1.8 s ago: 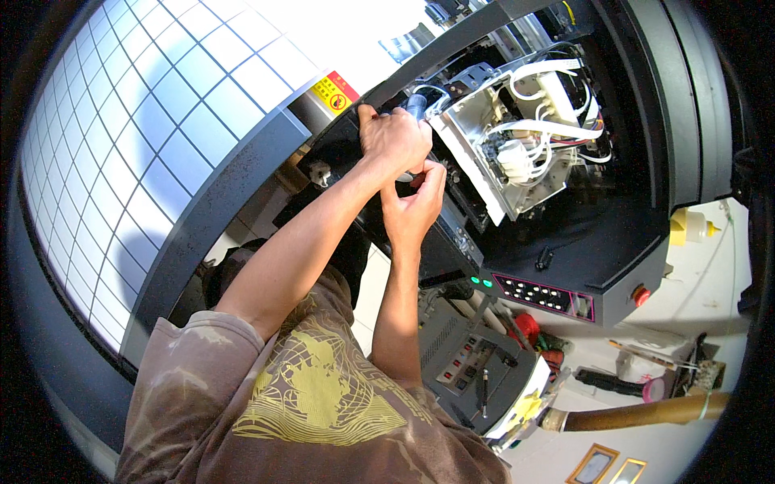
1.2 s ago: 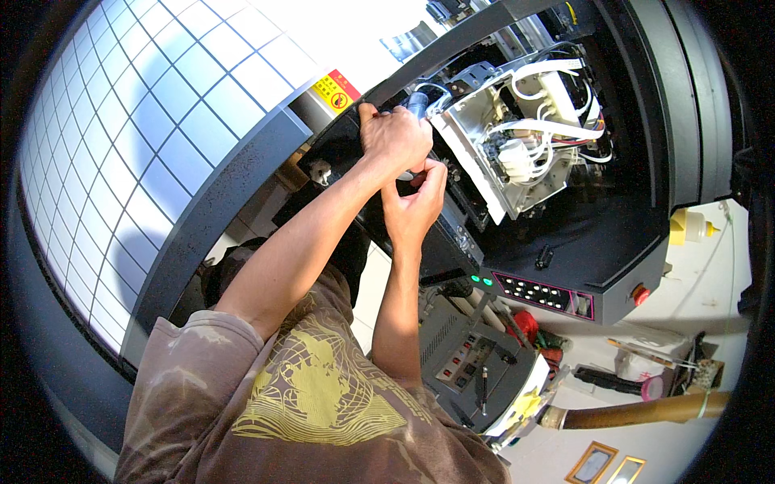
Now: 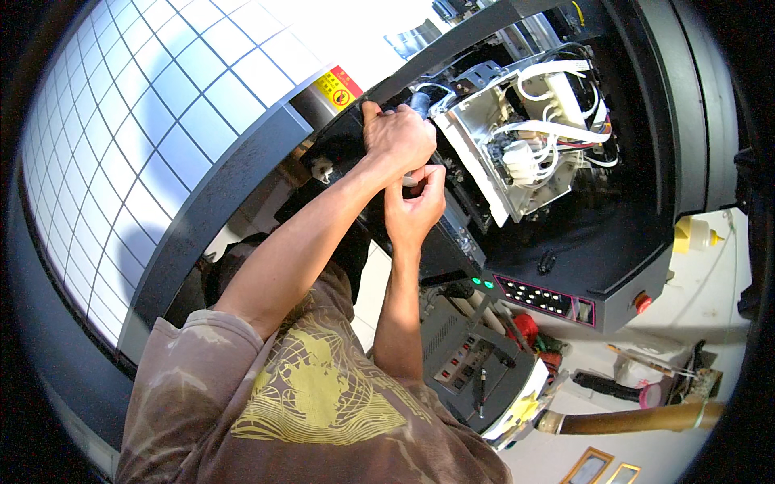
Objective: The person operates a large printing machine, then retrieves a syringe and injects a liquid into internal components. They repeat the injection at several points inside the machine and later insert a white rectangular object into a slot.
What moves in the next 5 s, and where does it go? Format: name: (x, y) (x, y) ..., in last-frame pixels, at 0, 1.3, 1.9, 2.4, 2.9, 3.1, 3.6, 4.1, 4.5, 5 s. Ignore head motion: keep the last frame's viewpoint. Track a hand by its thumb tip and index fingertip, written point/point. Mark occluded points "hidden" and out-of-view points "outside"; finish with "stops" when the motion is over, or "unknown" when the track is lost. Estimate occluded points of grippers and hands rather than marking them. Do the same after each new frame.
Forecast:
large clear plastic syringe: (419, 114) (408, 116) (396, 114) (396, 117) (398, 117) (398, 116) (404, 121) stops
left hand: (425, 124)/(402, 130) (416, 132)/(393, 120) (409, 130)/(390, 115) (410, 132)/(390, 117) (408, 134)/(389, 118) (407, 133)/(395, 108) (410, 135)/(410, 89) (410, 136)/(408, 90) (412, 136)/(409, 90) (411, 136)/(402, 105)
right hand: (392, 170)/(414, 183) (429, 196)/(433, 206) (510, 286)/(479, 260) (513, 287)/(480, 262) (514, 288)/(484, 251) stops

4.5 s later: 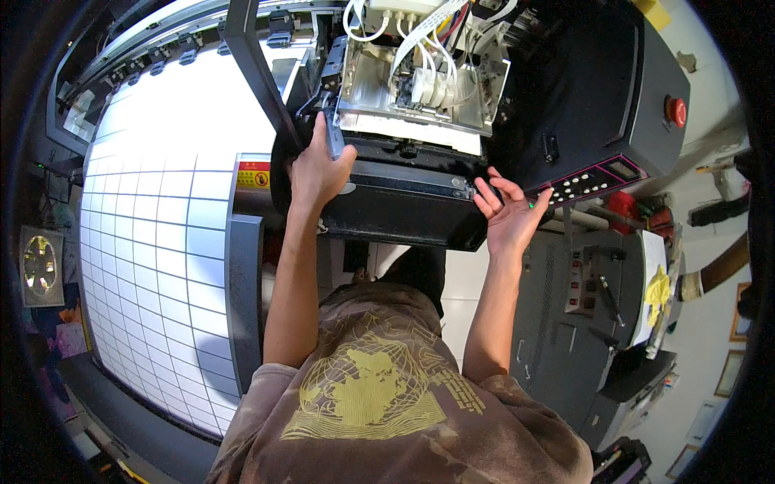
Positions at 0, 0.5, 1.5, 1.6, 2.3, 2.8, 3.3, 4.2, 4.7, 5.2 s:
left hand: (348, 148)/(318, 117) (346, 149)/(325, 131) (353, 148)/(329, 149) (353, 148)/(329, 151) (353, 150)/(317, 118) stops
right hand: (554, 194)/(494, 181) (554, 193)/(495, 180) (555, 193)/(495, 179) (555, 193)/(496, 179) (555, 193)/(498, 179) (555, 193)/(496, 179) (554, 194)/(496, 179) (554, 194)/(496, 179) (554, 193)/(497, 179) (333, 195)/(359, 168)

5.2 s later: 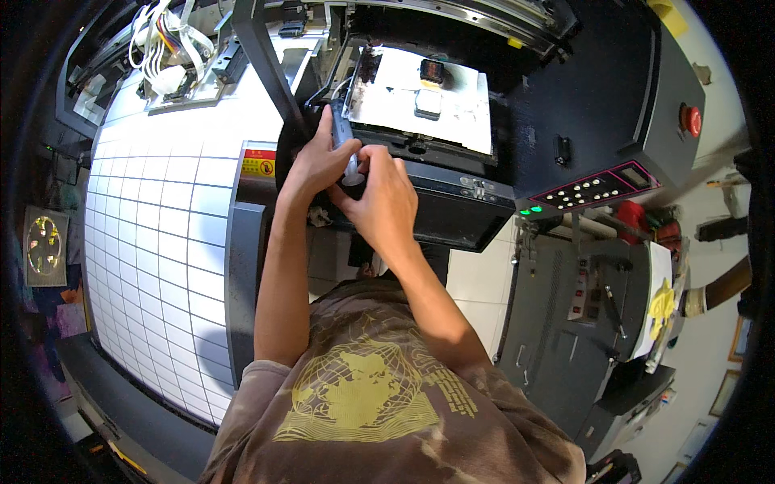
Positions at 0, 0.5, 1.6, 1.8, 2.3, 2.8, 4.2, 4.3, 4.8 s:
large clear plastic syringe: (345, 138) (347, 141) (354, 162) (355, 164) (354, 163) (355, 166) (333, 151) (337, 143) (400, 55)
left hand: (354, 142)/(324, 111) (364, 142)/(331, 113) (369, 149)/(333, 116) (368, 149)/(334, 117) (369, 147)/(334, 114) (370, 151)/(334, 116) (299, 111)/(325, 116) (291, 111)/(332, 109) (323, 116)/(346, 132)
right hand: (339, 188)/(366, 161) (349, 182)/(367, 171) (358, 201)/(377, 199) (358, 205)/(377, 205) (357, 201)/(376, 203) (361, 210)/(378, 212) (319, 133)/(323, 117) (322, 119)/(325, 109) (394, 24)/(395, 25)

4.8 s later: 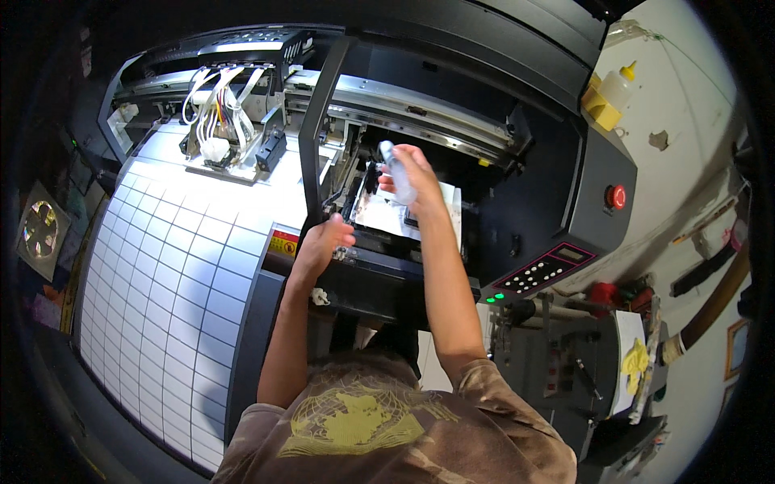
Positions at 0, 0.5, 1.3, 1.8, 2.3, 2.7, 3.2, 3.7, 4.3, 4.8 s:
large clear plastic syringe: (397, 173) (443, 213) (437, 195) (446, 238) (458, 232) (457, 221) (455, 221) (462, 307) (441, 341) (382, 277)
left hand: (336, 214)/(350, 230) (418, 158)/(416, 173) (413, 150)/(409, 156) (406, 148)/(409, 156) (406, 151)/(407, 160) (405, 150)/(404, 159) (405, 149)/(401, 158) (395, 145)/(397, 153) (366, 118)/(360, 128) (366, 111)/(365, 120)
right hand: (395, 148)/(395, 147) (450, 193)/(444, 188) (434, 210)/(449, 193) (463, 243)/(443, 225) (462, 241)/(451, 219) (479, 226)/(444, 209) (473, 227)/(442, 211) (456, 331)/(462, 308) (437, 352)/(445, 342) (376, 286)/(381, 279)

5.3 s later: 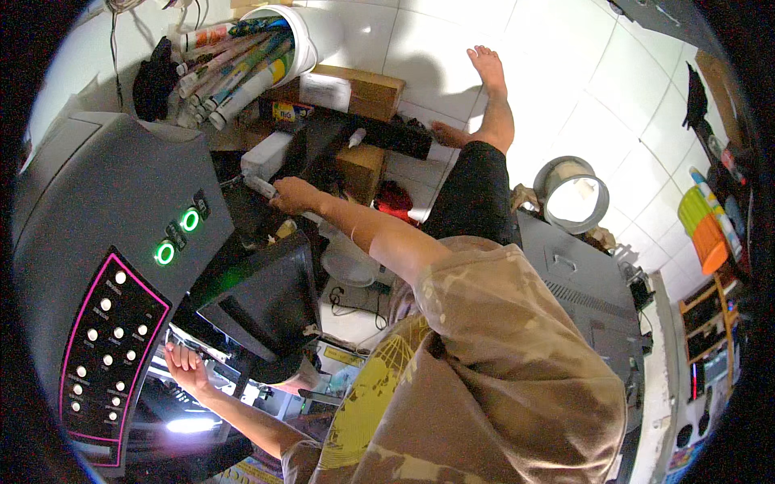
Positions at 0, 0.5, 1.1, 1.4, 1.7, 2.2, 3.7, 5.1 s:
large clear plastic syringe: (269, 191) (257, 196) (247, 195) (245, 196) (243, 195) (241, 195) (240, 193) (262, 178)
right hand: (270, 205)/(274, 189) (251, 219)/(252, 205) (249, 228)/(231, 206) (247, 226)/(230, 208) (236, 221)/(230, 206) (235, 219)/(230, 207) (228, 215)/(226, 208) (266, 188)/(270, 170)

